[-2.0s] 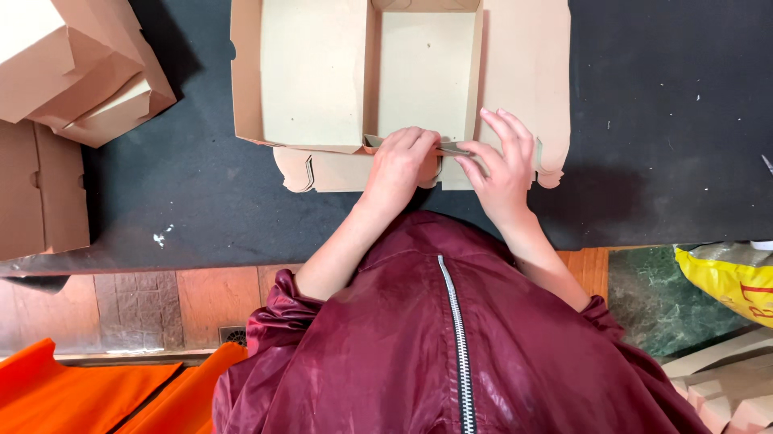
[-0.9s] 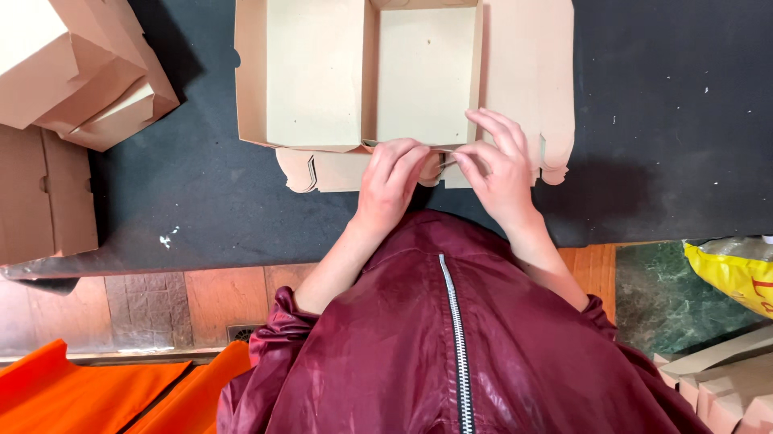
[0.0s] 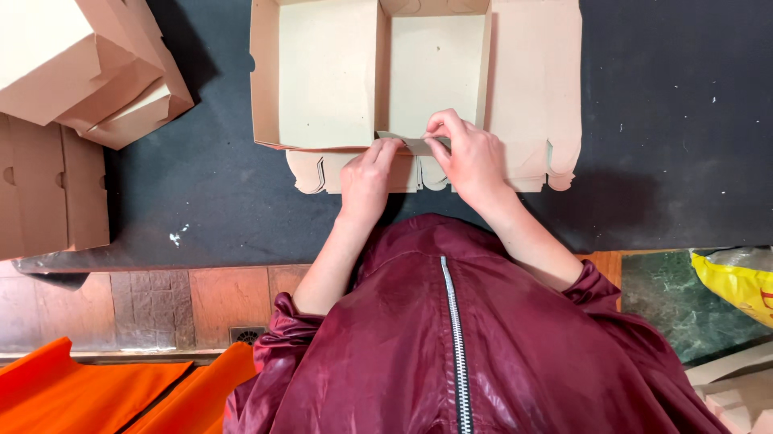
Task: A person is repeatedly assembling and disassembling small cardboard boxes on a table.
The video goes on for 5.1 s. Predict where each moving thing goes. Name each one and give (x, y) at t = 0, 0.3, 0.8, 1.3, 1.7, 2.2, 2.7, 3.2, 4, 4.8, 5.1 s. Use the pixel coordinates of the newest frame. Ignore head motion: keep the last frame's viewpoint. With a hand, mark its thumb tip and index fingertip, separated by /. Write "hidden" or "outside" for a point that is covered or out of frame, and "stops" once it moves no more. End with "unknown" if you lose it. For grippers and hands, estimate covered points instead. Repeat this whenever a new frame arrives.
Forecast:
brown cardboard clamshell box: (377, 72) (377, 70) (370, 67) (366, 78) (378, 88) (547, 97) (569, 77) (488, 79) (484, 76) (480, 79) (485, 75)
left hand: (388, 150)/(398, 145) (393, 153)/(402, 147) (380, 153)/(391, 143) (407, 175)/(397, 166) (406, 187)/(392, 188) (445, 213)/(444, 184) (507, 176)/(503, 170) (365, 96)/(366, 81) (412, 167)/(410, 167) (373, 181)/(368, 128) (433, 169)/(449, 118)
right hand: (430, 140)/(434, 131) (429, 143)/(440, 134) (434, 143)/(440, 137) (456, 97)/(482, 57) (499, 98)/(498, 107) (670, 166)/(670, 144) (510, 216)/(499, 194) (452, 187)/(451, 154) (427, 158)/(434, 144) (417, 157)/(424, 158) (444, 168)/(442, 167)

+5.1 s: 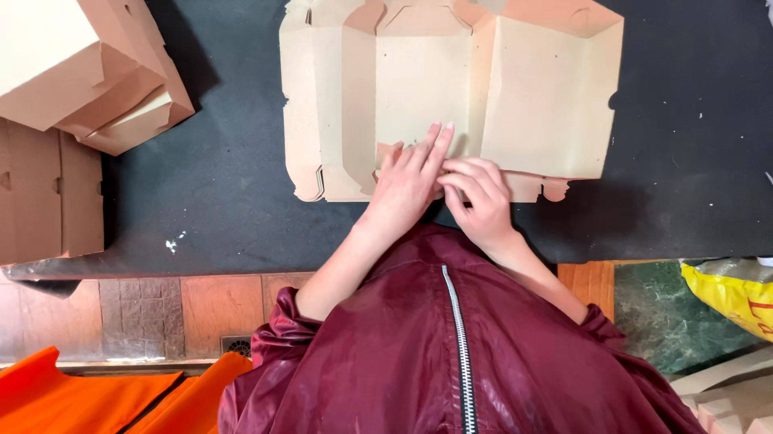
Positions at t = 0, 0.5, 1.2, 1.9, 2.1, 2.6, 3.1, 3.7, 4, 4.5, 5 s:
brown cardboard clamshell box: (483, 90) (470, 93) (475, 91) (441, 98) (402, 95) (386, 91) (387, 91) (388, 89) (390, 90) (416, 106) (612, 108)
left hand: (431, 179)/(448, 130) (440, 171)/(435, 173) (437, 163)/(431, 169) (349, 171)/(353, 175) (318, 176)/(324, 170) (473, 175)/(486, 150) (468, 157)/(474, 158) (469, 155)/(471, 155) (472, 165)/(472, 164) (502, 229)/(506, 196) (565, 270)/(592, 235)
right hand: (443, 179)/(441, 178) (466, 182)/(464, 172) (487, 176)/(487, 174) (521, 170)/(532, 162) (487, 167)/(492, 167) (477, 156)/(484, 150) (488, 161)/(495, 158) (505, 159)/(512, 160) (537, 147)/(530, 159) (558, 144)/(552, 130) (574, 244)/(587, 229)

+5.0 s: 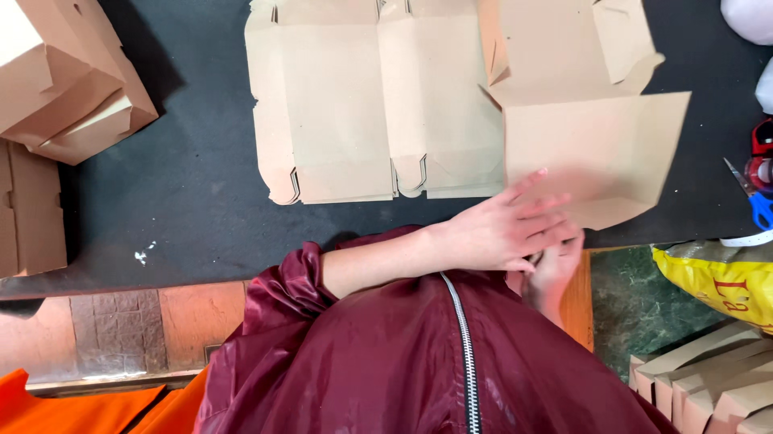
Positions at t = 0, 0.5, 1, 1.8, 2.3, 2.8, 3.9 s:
brown cardboard clamshell box: (580, 102) (500, 95) (444, 91) (445, 94) (448, 95) (446, 96) (457, 105)
left hand: (541, 263)/(565, 228) (400, 145)/(403, 143) (371, 181)/(359, 175) (363, 179)/(364, 178) (373, 178)/(370, 177) (355, 189)/(356, 184) (275, 115)/(305, 113)
right hand: (550, 236)/(562, 221) (492, 259)/(490, 210) (398, 168)/(397, 165) (395, 165)/(394, 162) (389, 167)/(388, 164) (389, 169)/(387, 170) (619, 102)/(621, 110)

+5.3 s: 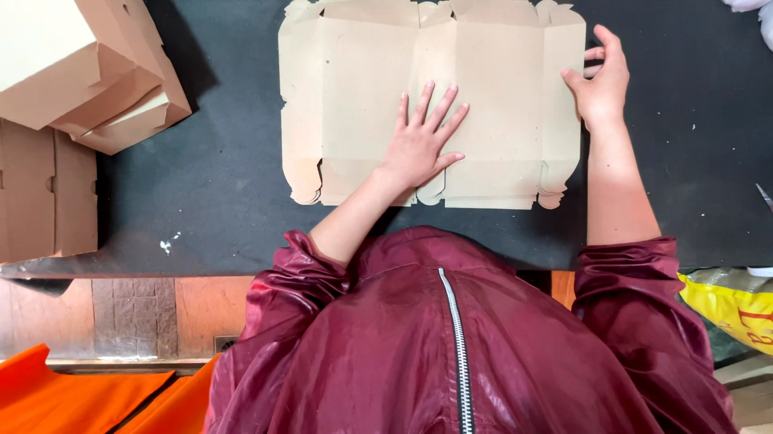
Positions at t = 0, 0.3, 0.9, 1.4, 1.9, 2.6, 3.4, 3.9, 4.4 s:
brown cardboard clamshell box: (435, 99) (437, 96) (429, 96) (426, 102) (426, 101) (422, 101) (410, 110) (525, 104) (525, 104)
brown cardboard clamshell box: (58, 55) (58, 55) (58, 55) (58, 55) (58, 55) (58, 55) (58, 55) (58, 55) (41, 87)
left hand: (465, 157)/(467, 105) (470, 157)/(468, 100) (454, 158)/(452, 111) (452, 156)/(452, 110) (454, 156)/(456, 111) (452, 97)/(444, 54) (387, 145)/(359, 102) (384, 170)/(354, 127) (126, 81)/(77, 40)
right hand: (565, 70)/(597, 26) (575, 56)/(605, 0) (572, 57)/(586, 36) (562, 151)/(586, 113) (552, 90)/(579, 53) (463, 93)/(490, 57) (412, 150)/(444, 103) (422, 214)/(426, 165) (552, 163)/(541, 151)

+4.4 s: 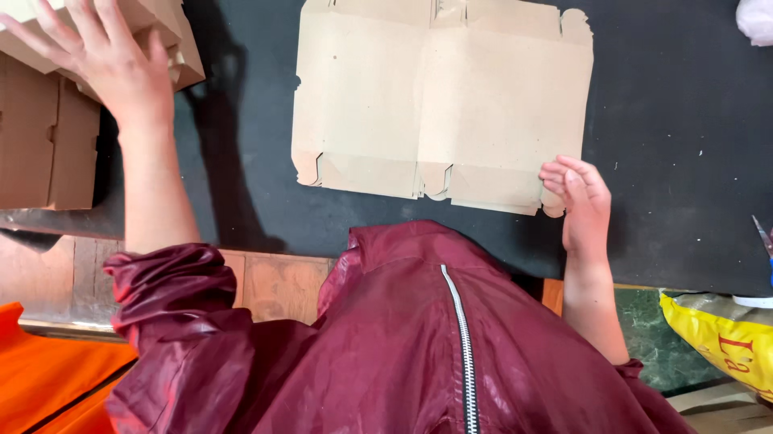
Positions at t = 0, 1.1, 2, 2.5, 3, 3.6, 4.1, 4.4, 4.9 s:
brown cardboard clamshell box: (66, 27) (450, 78) (451, 78) (442, 83) (409, 71) stops
left hand: (146, 36)/outside (437, 170)/(412, 140) (428, 187)/(407, 147) (345, 157)/(307, 143) (284, 143)/(275, 133) (454, 162)/(459, 156) (457, 161)/(454, 157) stops
right hand: (569, 172)/(558, 159) (446, 154)/(462, 88) (457, 166)/(471, 92) (494, 160)/(541, 109) (493, 151)/(523, 105) (487, 169)/(489, 164) (479, 168)/(483, 164) stops

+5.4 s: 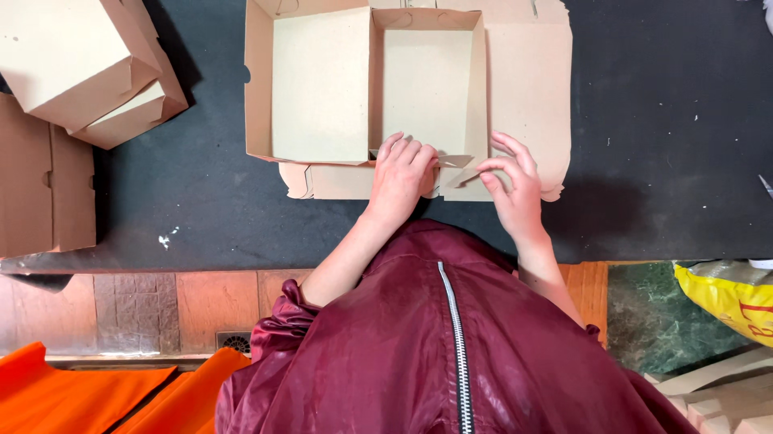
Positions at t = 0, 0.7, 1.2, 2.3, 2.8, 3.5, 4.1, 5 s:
brown cardboard clamshell box: (370, 87) (365, 84) (366, 84) (367, 97) (378, 102) (485, 84) (479, 91) (473, 86)
left hand: (439, 159)/(432, 153) (375, 165)/(386, 155) (378, 161)/(389, 157) (390, 189)/(386, 193) (384, 213)/(383, 196) (468, 193)/(472, 185) (372, 149)/(371, 135) (364, 172)/(361, 177)
right hand: (479, 171)/(479, 170) (414, 164)/(415, 163) (414, 153)/(426, 152) (466, 123)/(490, 84) (504, 119)/(498, 99) (495, 245)/(480, 222) (426, 182)/(427, 175) (412, 157)/(416, 160)

